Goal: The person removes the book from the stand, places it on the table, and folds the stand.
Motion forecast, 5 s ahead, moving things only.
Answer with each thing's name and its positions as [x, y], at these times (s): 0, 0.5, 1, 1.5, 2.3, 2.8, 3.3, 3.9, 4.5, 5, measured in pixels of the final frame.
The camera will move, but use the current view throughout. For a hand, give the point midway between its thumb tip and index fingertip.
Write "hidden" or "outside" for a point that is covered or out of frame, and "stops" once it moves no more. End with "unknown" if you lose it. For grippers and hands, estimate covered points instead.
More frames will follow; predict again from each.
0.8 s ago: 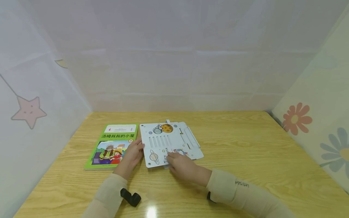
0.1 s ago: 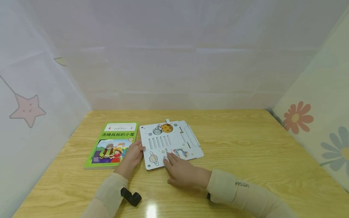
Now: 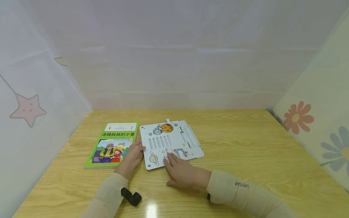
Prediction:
right hand: [168, 173] [167, 173] [181, 152] [199, 147] [198, 150] [196, 151] [195, 152] [194, 155] stops

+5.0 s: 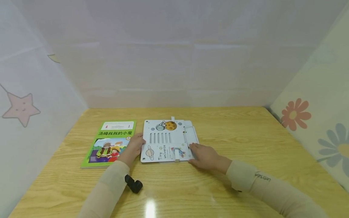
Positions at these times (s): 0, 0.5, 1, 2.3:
right hand: [193, 154] [182, 153] [180, 157] [178, 121]

